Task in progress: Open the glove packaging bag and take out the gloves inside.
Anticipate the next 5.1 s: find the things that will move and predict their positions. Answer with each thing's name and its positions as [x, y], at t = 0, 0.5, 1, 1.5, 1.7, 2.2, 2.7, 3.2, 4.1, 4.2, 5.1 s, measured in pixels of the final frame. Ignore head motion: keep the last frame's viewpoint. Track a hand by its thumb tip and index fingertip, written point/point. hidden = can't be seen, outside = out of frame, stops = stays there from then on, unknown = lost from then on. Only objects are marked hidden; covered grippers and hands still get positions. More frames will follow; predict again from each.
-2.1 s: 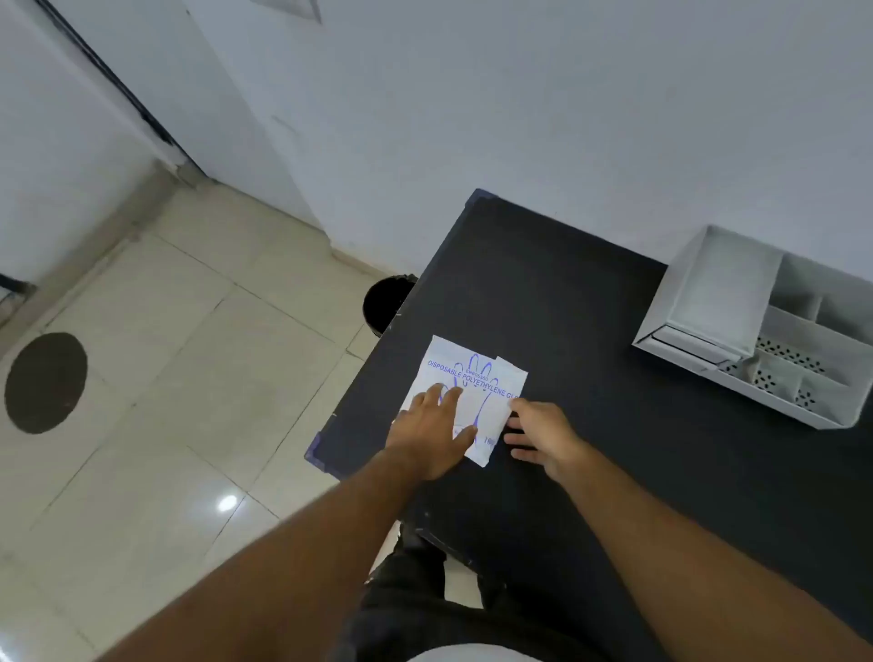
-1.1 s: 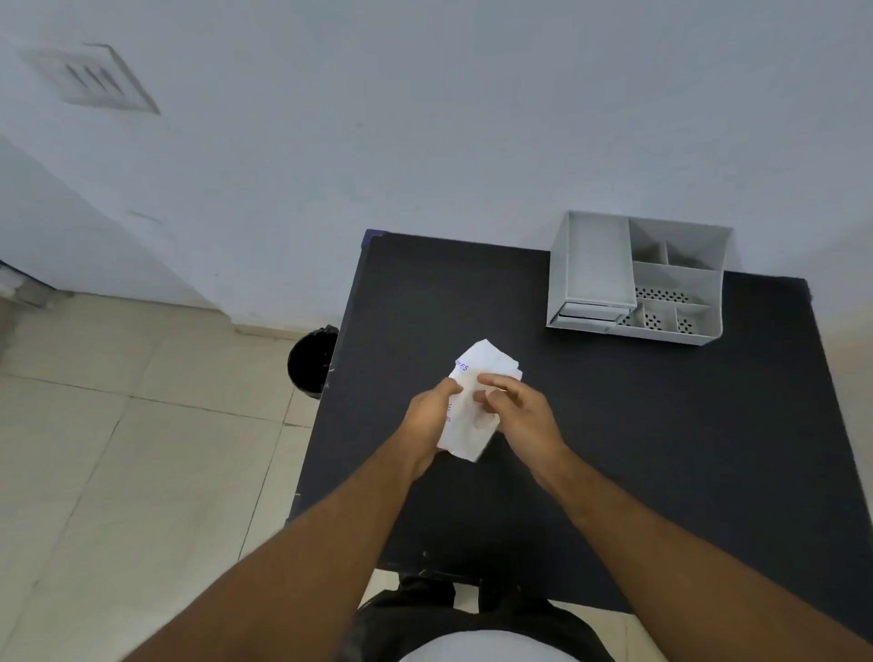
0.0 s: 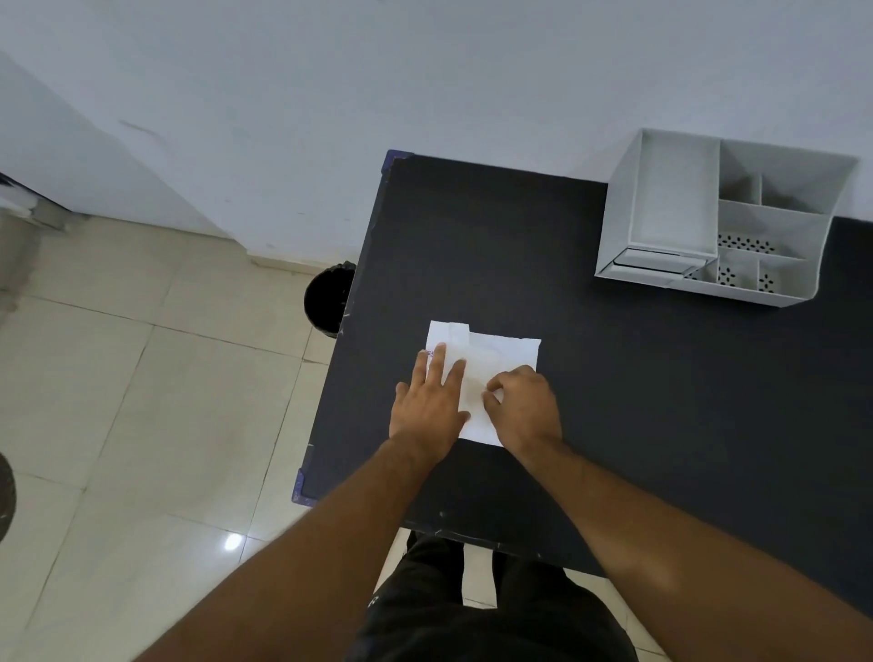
white glove packaging bag with blue print: [479, 381] [478, 382] [477, 379] [467, 381] [472, 373] [497, 332] [462, 363] [463, 364] [497, 330] [496, 323] [459, 354]
left hand: [471, 407]/[458, 353] [475, 404]/[458, 355] [474, 406]/[430, 347] [421, 395]/[414, 383] [434, 377]/[436, 374] [429, 360]/[430, 380] [391, 349]/[401, 354] [422, 383]/[396, 366] [482, 287]/[481, 266] [481, 280]/[480, 259] [416, 314]/[423, 313]
right hand: [489, 383]/[494, 378] [485, 383]/[489, 388] [462, 385]/[462, 375] [460, 429]/[475, 384] [443, 433]/[475, 376] [489, 352]/[496, 331] [518, 390]/[516, 390] [529, 407]/[525, 404] [534, 387]/[535, 387] [534, 388]/[532, 388] [528, 378]/[512, 381]

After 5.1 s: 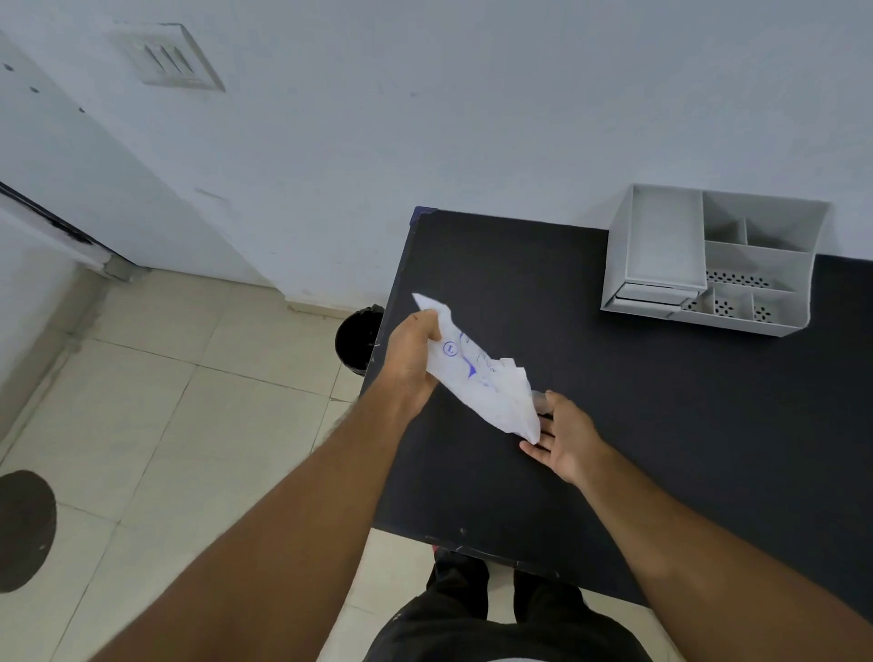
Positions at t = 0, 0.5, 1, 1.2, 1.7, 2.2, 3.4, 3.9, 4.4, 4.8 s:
white glove packaging bag with blue print: [477, 373] [455, 397] [445, 389] [444, 385] [445, 379] [447, 357] [446, 349] [459, 349] stops
folded stack of white plastic gloves: hidden hidden hidden hidden [517, 398] [516, 382] [506, 383] [522, 396] [541, 392] [547, 396]
left hand: [440, 335]/[445, 334] [427, 406]/[425, 379] [480, 430]/[474, 391] [488, 433]/[478, 390] [459, 420]/[469, 382] [485, 416]/[480, 437] [461, 404]/[466, 407] [468, 394]/[448, 369] [515, 401]/[513, 363] [511, 397]/[509, 356]
right hand: [541, 398]/[526, 402] [530, 421]/[517, 408] [512, 415]/[510, 405] [507, 409]/[504, 404] [515, 412]/[512, 411] [502, 404]/[501, 398] [490, 402]/[488, 393] [531, 394]/[529, 395] [551, 389]/[547, 379] [557, 387]/[555, 382]

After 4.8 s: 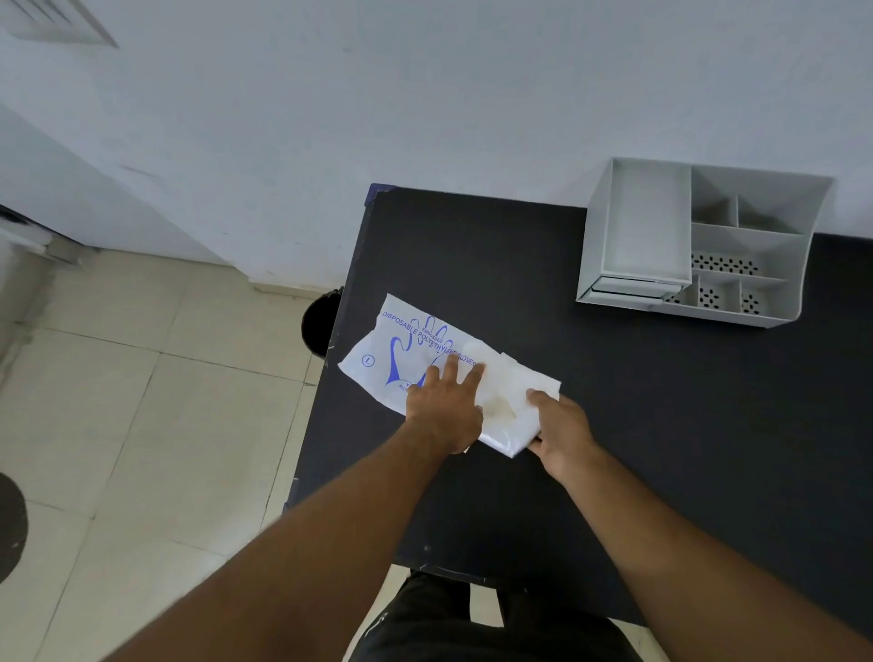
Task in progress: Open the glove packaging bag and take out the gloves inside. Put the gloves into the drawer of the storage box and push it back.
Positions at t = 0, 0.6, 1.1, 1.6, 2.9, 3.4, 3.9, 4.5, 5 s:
white glove packaging bag with blue print: [416, 362] [416, 366] [417, 363] [413, 366] [429, 370] [444, 373] stops
folded stack of white plastic gloves: [516, 404] [517, 401] [518, 397] [521, 404] [579, 381] [639, 362] [628, 322] [521, 265] [536, 270]
left hand: [477, 405]/[476, 358] [466, 406]/[469, 354] [458, 414]/[454, 368] [450, 421]/[450, 375] [505, 375]/[499, 352] [530, 396]/[510, 366] [596, 320]/[586, 320] [511, 246]/[491, 248] [527, 253]/[513, 252]
right hand: [527, 394]/[525, 388] [521, 412]/[529, 391] [519, 422]/[525, 398] [532, 427]/[538, 407] [590, 389]/[594, 371] [658, 370]/[662, 346] [643, 338]/[650, 311] [642, 306]/[630, 307] [630, 296]/[619, 304]

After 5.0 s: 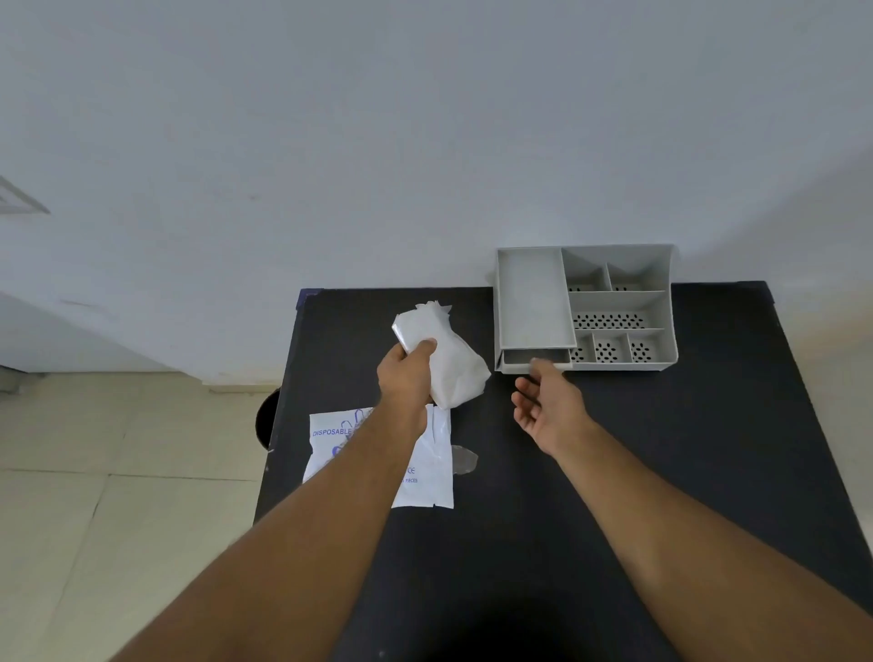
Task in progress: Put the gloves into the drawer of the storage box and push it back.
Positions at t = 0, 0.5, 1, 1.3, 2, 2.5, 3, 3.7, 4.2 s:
folded stack of white plastic gloves: [442, 355] [460, 395] [469, 423] [466, 427] [459, 417] [518, 419] [524, 420] [543, 411] [543, 405]
gray storage box drawer: [535, 359] [548, 392] [547, 409] stops
left hand: [431, 342]/[421, 342] [447, 382]/[442, 380] [458, 409]/[451, 403] [454, 415]/[446, 408] [452, 391]/[450, 389] [456, 391]/[458, 382] [493, 396]/[491, 390] [513, 406]/[510, 398] [511, 387]/[506, 383]
right hand: [527, 366]/[519, 375] [547, 427]/[540, 443] [550, 462]/[540, 469] [549, 465]/[539, 470] [468, 423]/[471, 405] [535, 416]/[529, 401] [558, 419]/[553, 407] [570, 401]/[571, 380] [571, 393]/[582, 379]

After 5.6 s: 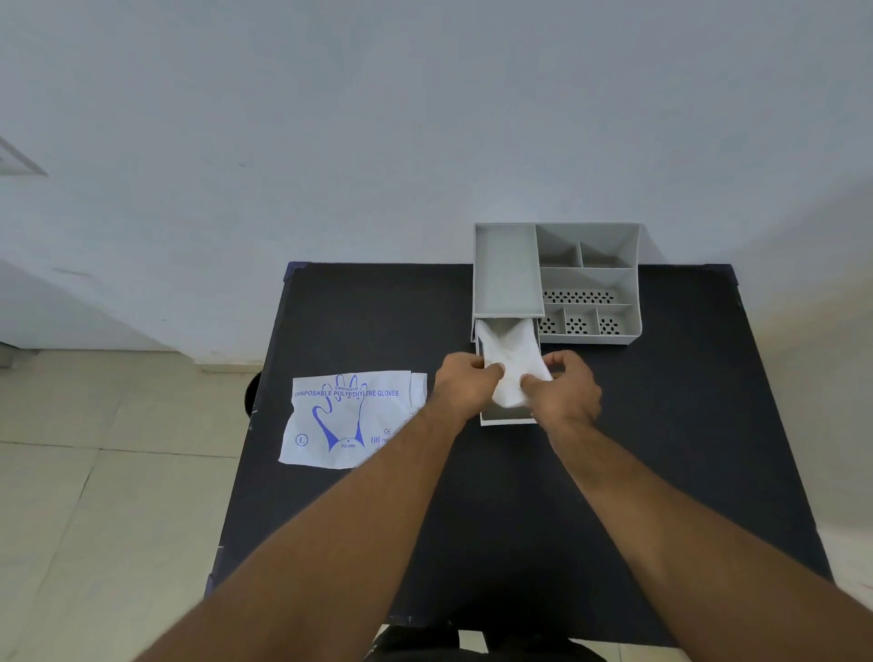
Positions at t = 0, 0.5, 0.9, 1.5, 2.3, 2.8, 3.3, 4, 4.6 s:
left hand: [500, 367]/[497, 385] [484, 381]/[478, 364] [501, 373]/[487, 361] [500, 356]/[494, 351] [505, 356]/[489, 348] [495, 363]/[492, 343] [488, 355]/[489, 341] [484, 355]/[482, 328] [491, 368]/[481, 325]
right hand: [527, 379]/[540, 362] [526, 371]/[538, 360] [526, 377]/[535, 359] [524, 367]/[533, 340] [521, 354]/[530, 333] [521, 359]/[523, 334] [501, 353]/[501, 322] [504, 380]/[496, 342] [491, 376]/[496, 333]

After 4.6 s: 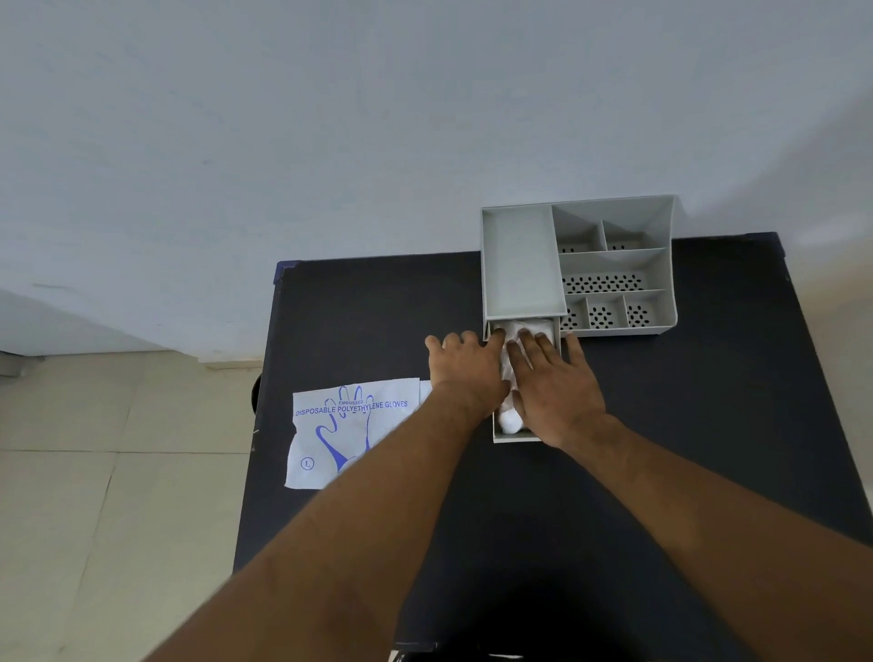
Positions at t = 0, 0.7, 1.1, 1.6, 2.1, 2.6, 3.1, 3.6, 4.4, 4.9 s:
folded stack of white plastic gloves: [517, 374] [525, 366] [526, 368] [526, 366] [525, 367] [529, 341] [529, 341] [531, 339] hidden hidden
gray storage box drawer: [522, 384] [522, 384] [522, 384] [522, 384] [526, 379] [529, 357] [529, 357] [530, 349] [530, 329] [527, 324]
left hand: [508, 376]/[495, 326] [508, 397]/[495, 345] [512, 409]/[502, 343] [520, 427]/[512, 369] [497, 444]/[505, 368] [502, 400]/[509, 361] [500, 396]/[502, 365] [510, 391]/[509, 372] [496, 353]/[505, 329] [496, 319]/[501, 303]
right hand: [509, 385]/[511, 335] [524, 407]/[522, 387] [509, 438]/[525, 387] [512, 434]/[521, 385] [526, 434]/[517, 379] [535, 394]/[520, 351] [539, 397]/[517, 361] [547, 407]/[530, 371] [559, 342]/[558, 330] [558, 330]/[553, 316]

